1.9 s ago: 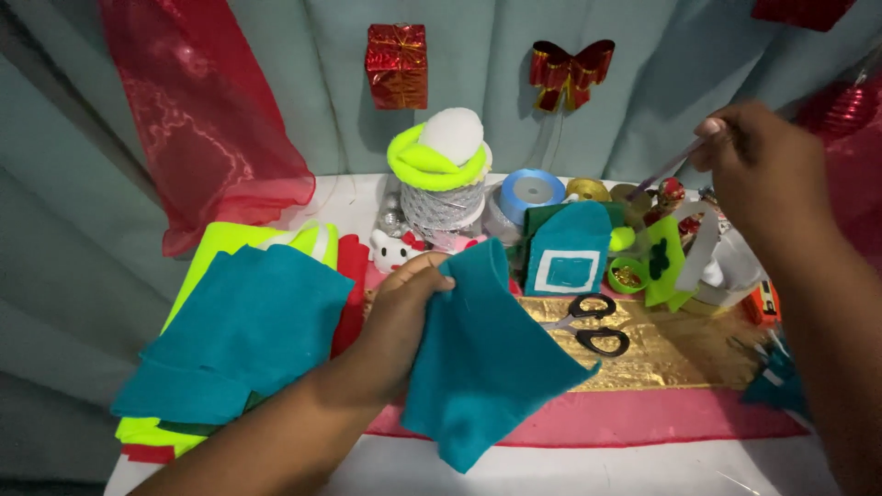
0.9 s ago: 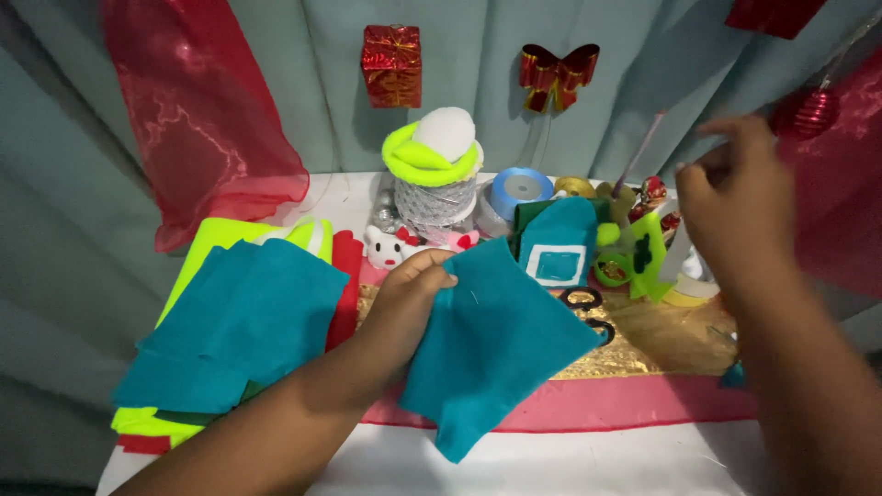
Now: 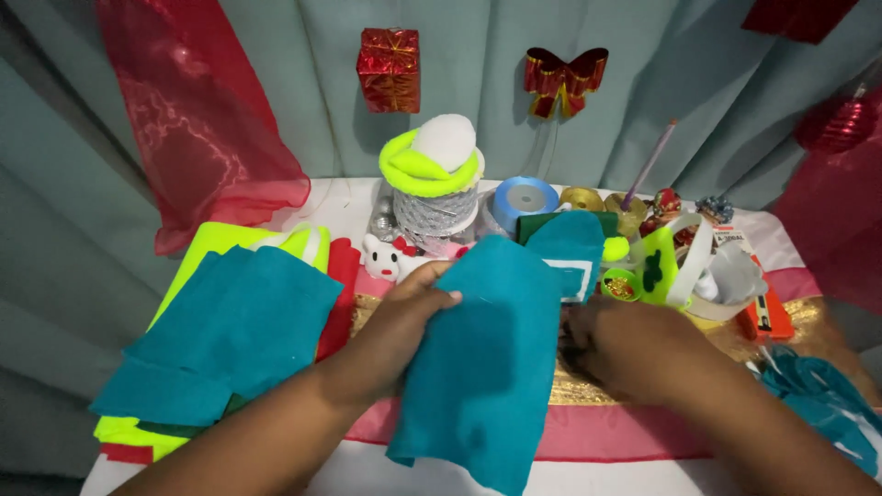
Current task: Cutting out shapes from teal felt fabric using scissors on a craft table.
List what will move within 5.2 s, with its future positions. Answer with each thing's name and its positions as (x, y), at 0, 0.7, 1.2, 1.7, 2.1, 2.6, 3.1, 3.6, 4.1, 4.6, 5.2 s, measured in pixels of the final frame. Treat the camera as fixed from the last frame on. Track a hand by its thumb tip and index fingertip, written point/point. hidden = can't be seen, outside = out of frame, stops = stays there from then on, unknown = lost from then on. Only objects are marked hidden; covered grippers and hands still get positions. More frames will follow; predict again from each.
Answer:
teal felt sheet: (480, 361) (491, 394) (493, 395) (490, 397) (484, 397) (483, 359) (493, 348) (516, 359) (571, 271) (551, 256) (553, 282)
lilac pencil: (649, 163) (663, 135) (540, 145) (553, 154) (557, 176) stops
left hand: (457, 286)/(463, 261) (481, 321)/(488, 301) (471, 326)/(493, 307) (478, 323)/(485, 294) (496, 336)/(497, 309) (481, 298)/(467, 266) (477, 292)/(459, 259) (443, 269)/(501, 282) (449, 279)/(425, 209) (424, 265)/(444, 213) (435, 288)/(445, 210)
right hand: (569, 363)/(592, 361) (663, 157)/(657, 116) (567, 160)/(550, 124) (578, 172)/(556, 138) (615, 256)/(602, 261) (580, 371)/(573, 355) (566, 355)/(559, 344) (558, 326)/(536, 285) (655, 261)/(656, 210) (667, 250)/(658, 215) (676, 241)/(663, 218)

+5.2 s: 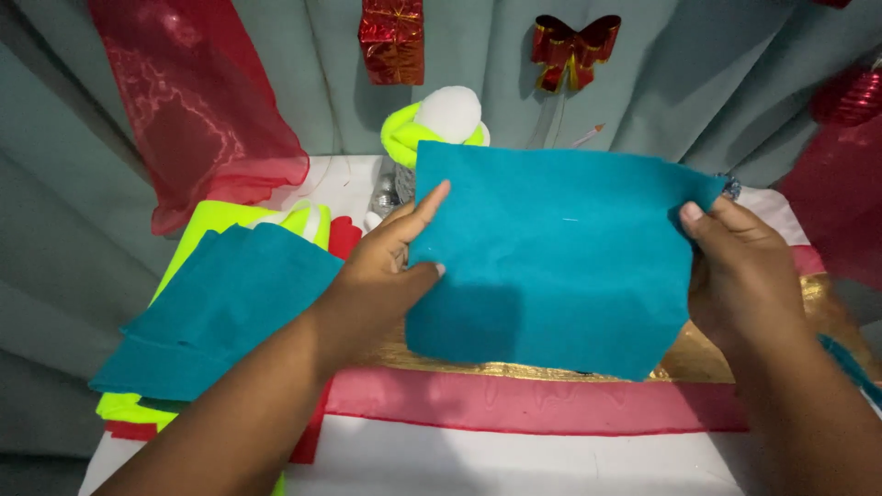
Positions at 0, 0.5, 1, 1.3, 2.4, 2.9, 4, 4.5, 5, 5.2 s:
teal felt sheet: (558, 256) (582, 403) (510, 363) (531, 364) (626, 392) (557, 340) (496, 378) (505, 374) (464, 357) (460, 353)
left hand: (440, 262)/(449, 182) (470, 269)/(494, 240) (468, 261)/(475, 255) (475, 262)/(476, 247) (491, 292)/(489, 235) (463, 283)/(477, 247) (479, 311)/(480, 276) (478, 288)/(468, 276) (457, 242)/(440, 240) (448, 234)/(436, 240)
right hand: (683, 214)/(671, 191) (612, 305)/(582, 297) (604, 314)/(574, 294) (609, 284)/(589, 263) (669, 335)/(652, 295) (646, 284)/(642, 247) (601, 337)/(569, 303) (611, 292)/(586, 278) (573, 346)/(563, 302) (574, 357)/(571, 312)

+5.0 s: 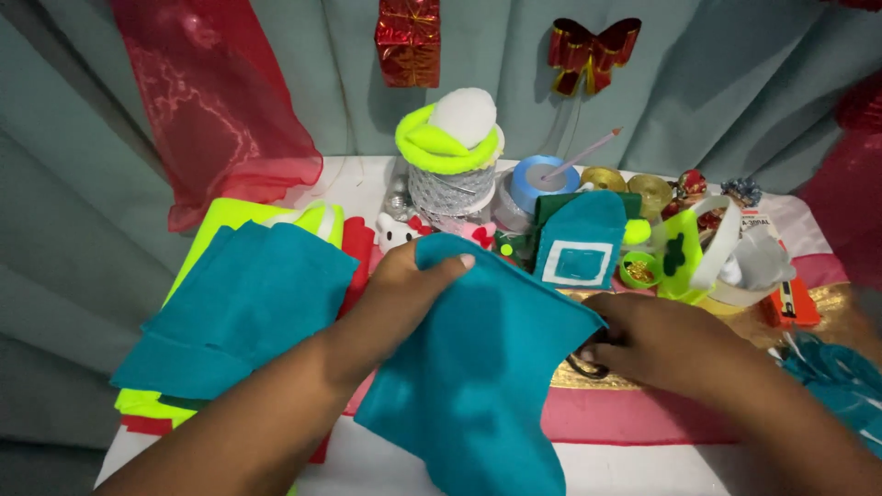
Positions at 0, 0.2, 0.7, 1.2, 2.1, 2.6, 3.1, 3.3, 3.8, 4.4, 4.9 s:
black-handled scissors: (586, 351) (593, 354) (676, 323) (635, 318) (638, 317) (654, 318) (661, 316) (659, 314) (659, 314) (648, 313) (657, 314)
left hand: (471, 249)/(453, 245) (462, 241)/(449, 246) (448, 232)/(426, 237) (449, 231)/(428, 233) (474, 264)/(448, 240) (479, 272)/(484, 244) (481, 277)/(492, 249) (480, 275)/(491, 248) (484, 281)/(495, 254) (481, 268)/(465, 247) (465, 244)/(453, 230)
right hand: (586, 356)/(576, 311) (587, 367)/(584, 321) (697, 344)/(657, 302) (656, 344)/(623, 304) (656, 344)/(626, 315) (656, 361)/(624, 309) (675, 343)/(636, 303) (685, 336)/(641, 304) (677, 346)/(642, 302) (669, 345)/(631, 299) (681, 337)/(635, 298)

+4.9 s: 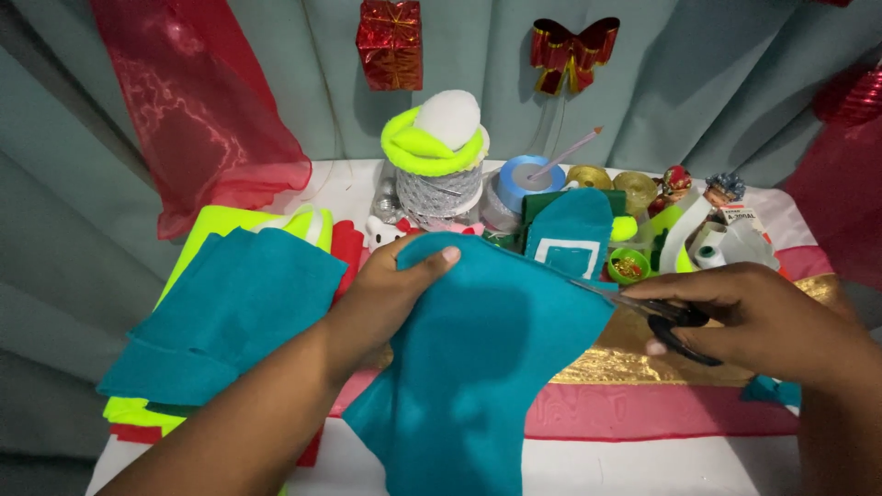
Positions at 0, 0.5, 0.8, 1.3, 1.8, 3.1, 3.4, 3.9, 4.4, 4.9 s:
teal felt sheet: (475, 361) (470, 362) (475, 359) (470, 360) (466, 370) (450, 358) (446, 355) (456, 370) (475, 376) (475, 376)
black-handled scissors: (648, 310) (630, 310) (627, 307) (628, 307) (641, 323) (655, 311) (647, 322) (637, 324) (615, 330) (616, 328)
left hand: (453, 244)/(442, 231) (457, 250)/(458, 234) (452, 243)/(439, 232) (453, 242)/(438, 228) (483, 283)/(471, 246) (465, 264)/(458, 244) (461, 262)/(464, 242) (478, 283)/(472, 263) (492, 296)/(481, 276) (495, 298)/(493, 279)
right hand: (671, 332)/(625, 295) (643, 356)/(601, 272) (629, 346)/(595, 275) (654, 329)/(602, 279) (657, 349)/(604, 280) (650, 346)/(616, 285) (654, 359)/(613, 305) (645, 367)/(602, 304) (643, 355)/(592, 276) (642, 359)/(588, 285)

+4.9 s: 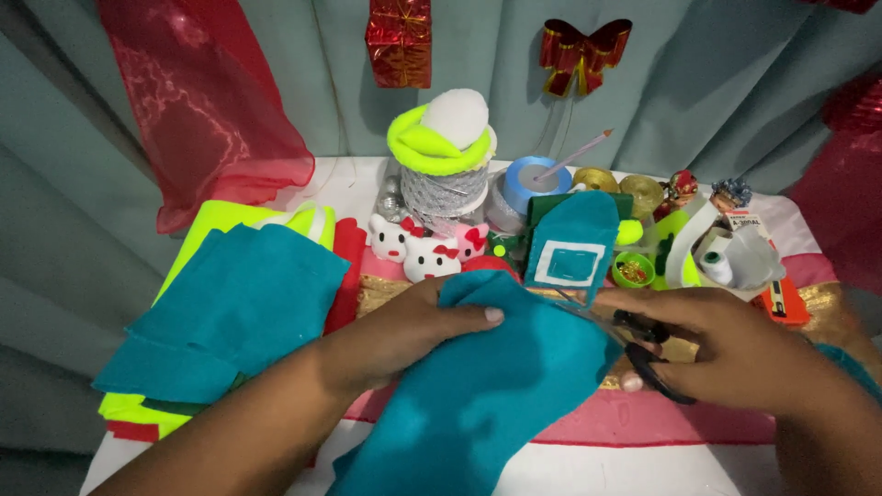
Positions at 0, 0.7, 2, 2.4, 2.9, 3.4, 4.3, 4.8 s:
teal felt sheet: (480, 382) (474, 376) (467, 370) (469, 378) (462, 373) (463, 368) (487, 409) (547, 357)
black-handled scissors: (620, 335) (622, 336) (618, 341) (626, 341) (611, 332) (605, 326) (636, 301) (712, 257)
left hand: (502, 304)/(498, 283) (481, 273)/(482, 257) (457, 244)/(463, 268) (479, 287)/(485, 268) (477, 280)/(476, 253) (474, 274)/(473, 247) (519, 343)/(505, 293) (479, 290)/(497, 276)
right hand: (646, 366)/(593, 291) (640, 358)/(581, 292) (623, 378)/(584, 321) (626, 368)/(590, 314) (619, 363)/(581, 298) (612, 354)/(575, 294) (591, 354)/(594, 282) (655, 308)/(670, 253)

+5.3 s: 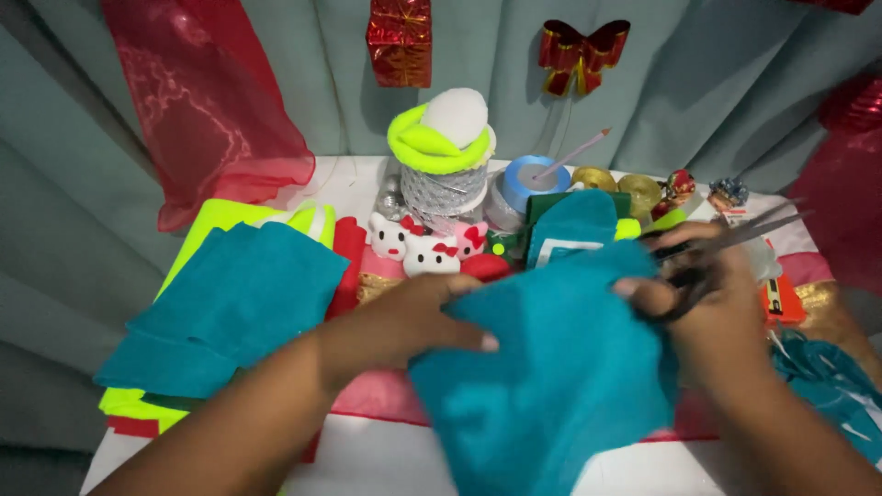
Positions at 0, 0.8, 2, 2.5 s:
teal felt sheet: (551, 369) (558, 265) (570, 269) (563, 287)
black-handled scissors: (706, 254) (807, 251) (811, 249) (797, 250)
left hand: (500, 335)/(495, 289) (443, 229)/(465, 202) (453, 250)/(472, 209) (451, 240)/(466, 217)
right hand: (624, 288)/(659, 242) (728, 238)/(794, 225) (734, 236)/(808, 218) (707, 259)/(766, 227)

